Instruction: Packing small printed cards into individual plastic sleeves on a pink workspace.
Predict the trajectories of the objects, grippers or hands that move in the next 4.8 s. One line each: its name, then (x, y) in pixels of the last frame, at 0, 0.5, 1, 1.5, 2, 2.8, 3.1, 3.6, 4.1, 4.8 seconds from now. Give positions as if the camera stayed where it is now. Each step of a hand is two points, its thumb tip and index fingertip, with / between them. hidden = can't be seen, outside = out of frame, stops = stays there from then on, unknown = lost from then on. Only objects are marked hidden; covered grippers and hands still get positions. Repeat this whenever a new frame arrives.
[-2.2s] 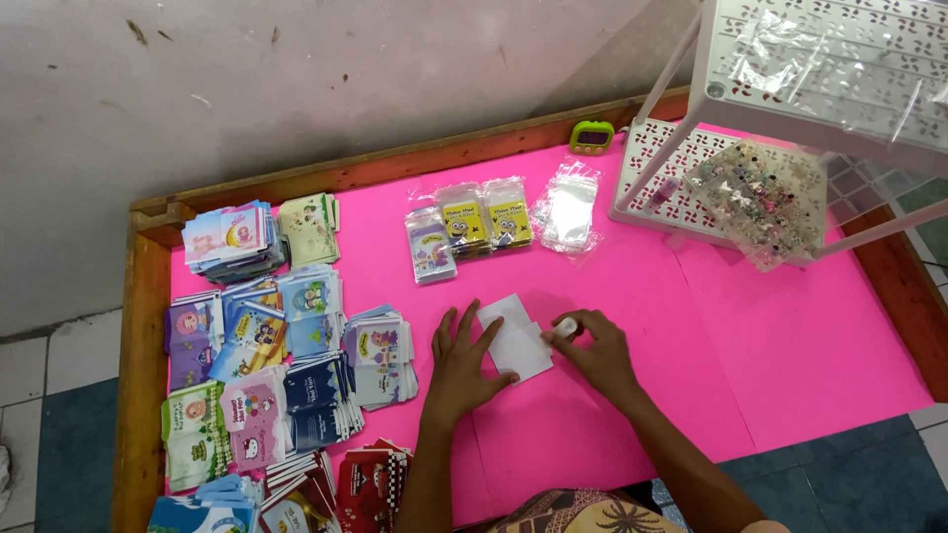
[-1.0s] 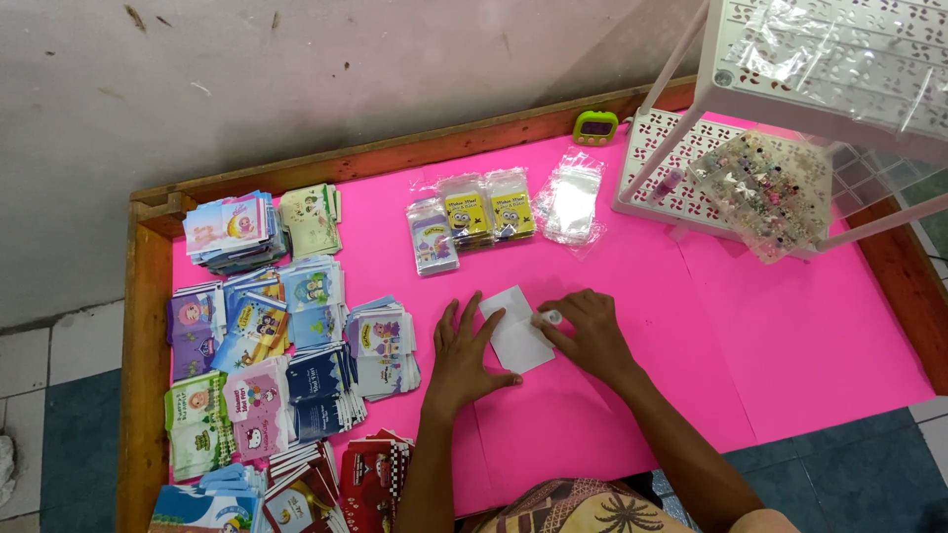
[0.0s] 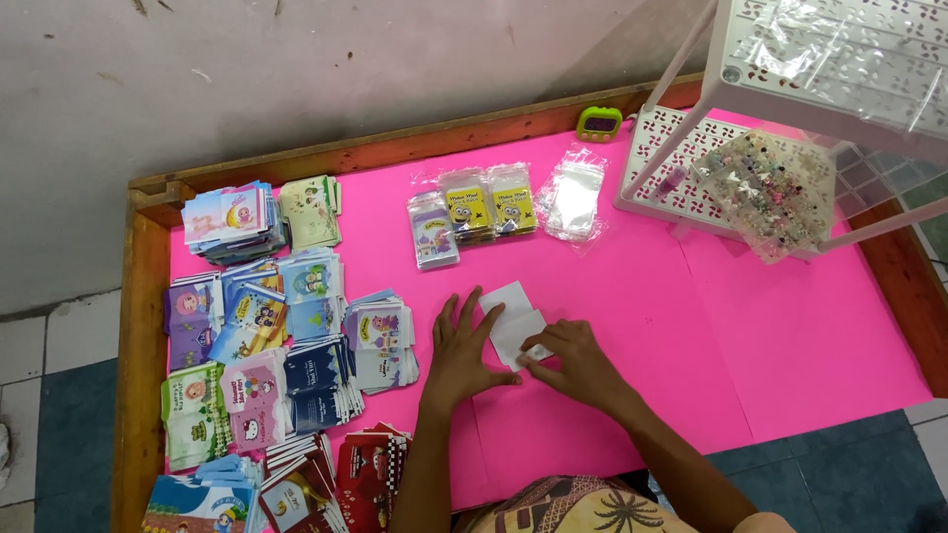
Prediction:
small glue stick: (536, 352) (554, 317) (548, 343) (560, 330) (552, 330) (551, 338) (550, 318) (546, 347) (562, 329) (549, 307)
right hand: (526, 361)/(524, 351) (542, 324)/(545, 316) (541, 354)/(538, 344) (548, 341)/(553, 334) (543, 341)/(543, 331) (543, 349)/(541, 341) (542, 325)/(540, 313) (539, 356)/(536, 348) (552, 339)/(553, 331) (542, 315)/(541, 301)

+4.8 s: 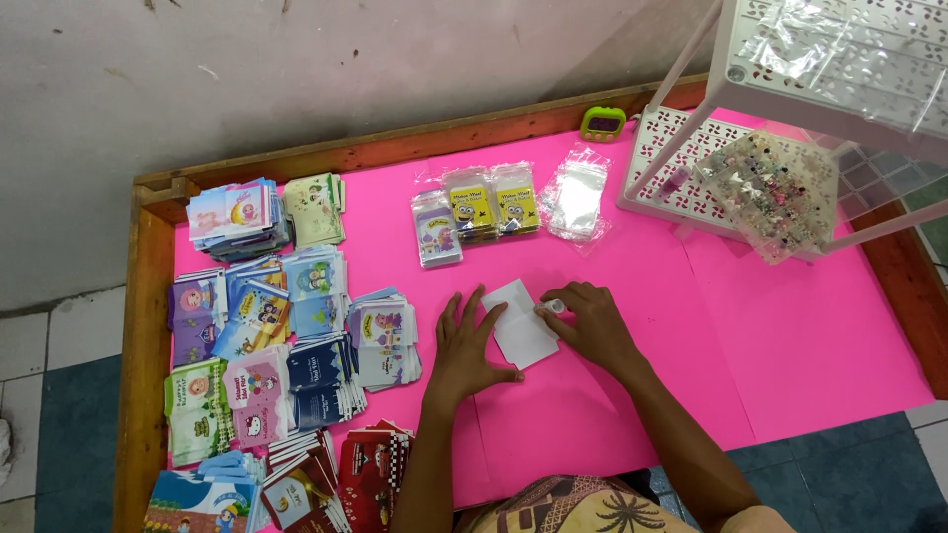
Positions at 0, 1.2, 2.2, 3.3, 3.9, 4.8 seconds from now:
small glue stick: (552, 306) (555, 303) (630, 266) stops
cartoon-printed card with white back: (520, 324) (520, 323) (523, 319) (504, 310) stops
left hand: (522, 379)/(504, 306) (525, 379)/(505, 305) (552, 369)/(529, 305) (504, 349)/(505, 344) (504, 355)/(493, 346) (509, 361)/(516, 356)
right hand: (545, 314)/(544, 300) (551, 312)/(551, 297) (611, 281)/(638, 250) (540, 337)/(538, 327) (514, 349)/(528, 351) (526, 343)/(539, 346)

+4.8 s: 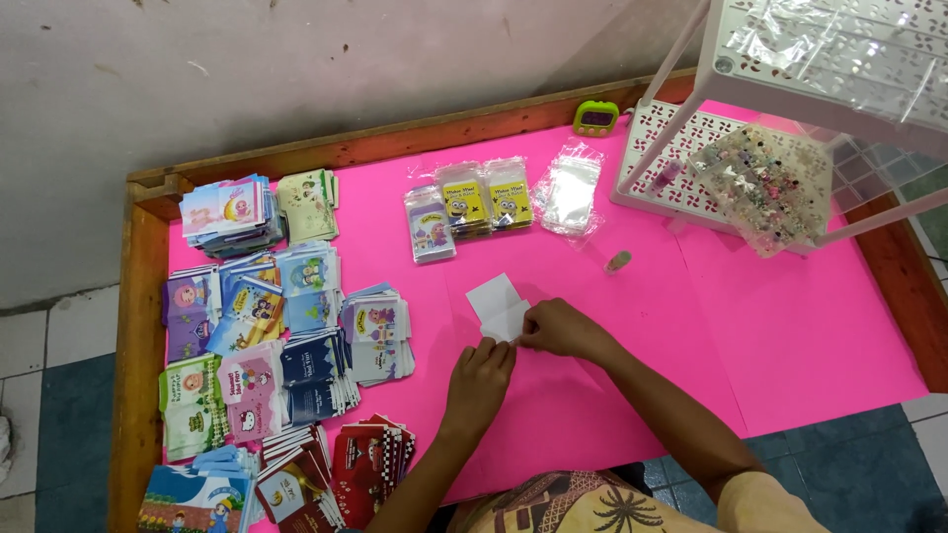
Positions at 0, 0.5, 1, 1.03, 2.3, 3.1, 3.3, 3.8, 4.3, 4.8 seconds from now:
cartoon-printed card with white back: (498, 309) (491, 328) (516, 340) (516, 341) (509, 349) stops
left hand: (505, 358)/(512, 353) (530, 370)/(521, 342) (521, 337)/(505, 312) (521, 337)/(505, 312) (513, 346)/(503, 332) (498, 358)/(498, 326) stops
right hand: (522, 340)/(535, 343) (539, 324)/(536, 307) (532, 326)/(516, 304) (533, 327)/(517, 306) (506, 323)/(514, 320) (531, 308)/(541, 306) (510, 322)/(518, 318) (534, 314)/(541, 311) (527, 313)/(534, 311) (515, 321)/(523, 316)

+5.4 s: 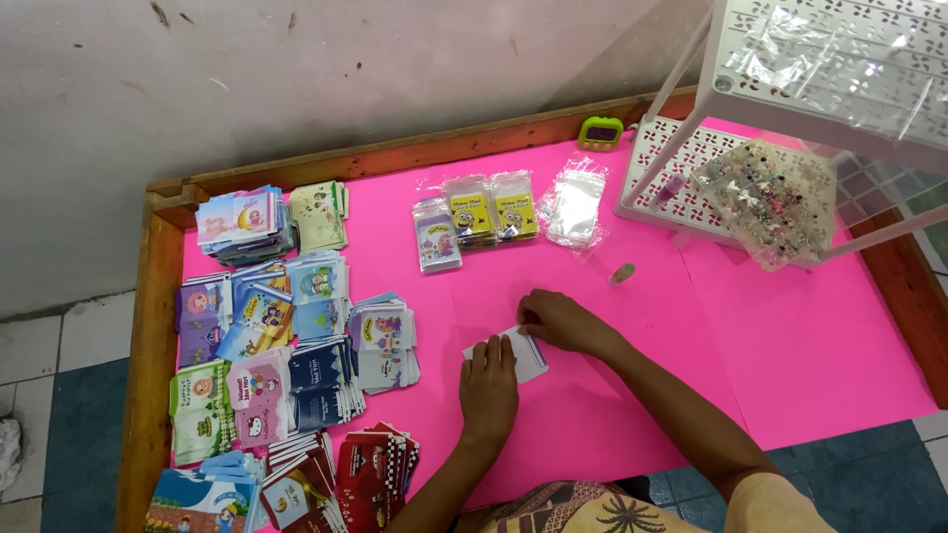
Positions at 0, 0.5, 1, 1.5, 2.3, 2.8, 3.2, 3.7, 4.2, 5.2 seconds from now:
cartoon-printed card with white back: (511, 355) (500, 337) (537, 293) (531, 303) (507, 309) (502, 317) (507, 321) (518, 354) (522, 363) (510, 332)
left hand: (512, 361)/(502, 338) (518, 350)/(520, 346) (521, 330)/(516, 327) (510, 332)/(516, 337) (500, 327)/(480, 310) (491, 327)/(481, 313) (496, 327)/(489, 318) (498, 326)/(501, 329) (505, 333)/(507, 337) (490, 325)/(477, 306)
right hand: (527, 331)/(528, 323) (534, 327)/(526, 316) (520, 332)/(528, 335) (531, 318)/(532, 334) (533, 327)/(523, 316) (538, 321)/(522, 305) (524, 319)/(520, 320) (527, 335)/(520, 333) (519, 340)/(519, 343) (540, 359)/(523, 334)

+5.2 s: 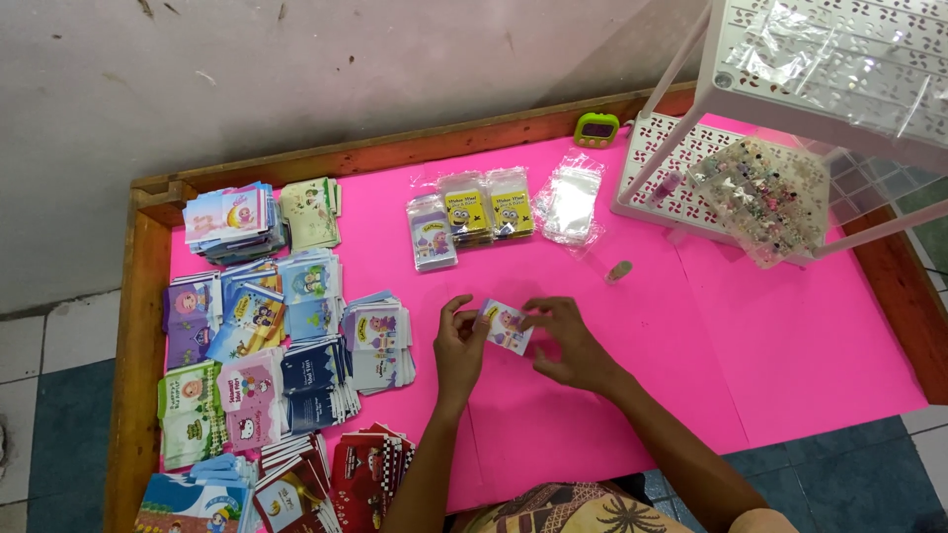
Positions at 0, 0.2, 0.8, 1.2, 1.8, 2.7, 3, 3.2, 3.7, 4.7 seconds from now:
cartoon-printed card with white back: (505, 326) (513, 333) (503, 347) (509, 332) (515, 347) (511, 348) (514, 340) (523, 339) (520, 327) (510, 335)
clear plastic sleeve: hidden hidden hidden hidden hidden hidden hidden hidden (574, 202) (476, 310)
left hand: (485, 318)/(471, 300) (497, 323)/(489, 303) (483, 317)/(486, 324) (483, 320)/(485, 318) (499, 327)/(498, 332) (494, 321)/(496, 322) (498, 322)/(497, 319) (512, 322)/(500, 310) (507, 322)/(505, 315) (475, 317)/(468, 300)
right hand: (535, 352)/(518, 327) (526, 324)/(516, 312) (532, 338)/(534, 343) (520, 334)/(521, 329) (535, 324)/(533, 324) (529, 340)/(531, 350) (553, 310)/(554, 313) (539, 261)/(548, 235) (526, 264)/(558, 237) (492, 351)/(486, 319)

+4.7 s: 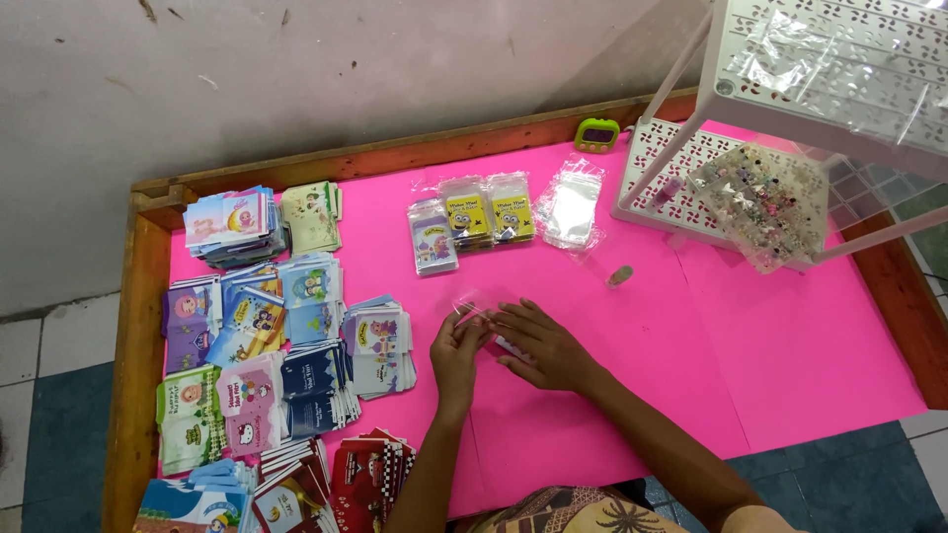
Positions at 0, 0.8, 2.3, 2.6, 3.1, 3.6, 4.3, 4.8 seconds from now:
cartoon-printed card with white back: (511, 341) (523, 350) (507, 321) (501, 316) (502, 313) (503, 315) (506, 310) (509, 332)
clear plastic sleeve: (477, 315) (465, 304) (464, 300) (487, 308) (501, 311) (503, 315) (509, 311) (512, 330)
left hand: (476, 323)/(469, 305) (473, 321)/(470, 309) (487, 322)/(476, 302) (502, 330)/(498, 320) (497, 321)/(493, 316) (508, 327)/(501, 326) (497, 322)/(494, 323) (491, 333)/(483, 311)
right hand: (493, 356)/(487, 325) (528, 361)/(527, 331) (526, 330)/(538, 310) (527, 327)/(542, 308) (532, 327)/(552, 303) (524, 328)/(550, 301) (532, 320)/(559, 294) (536, 325)/(545, 291)

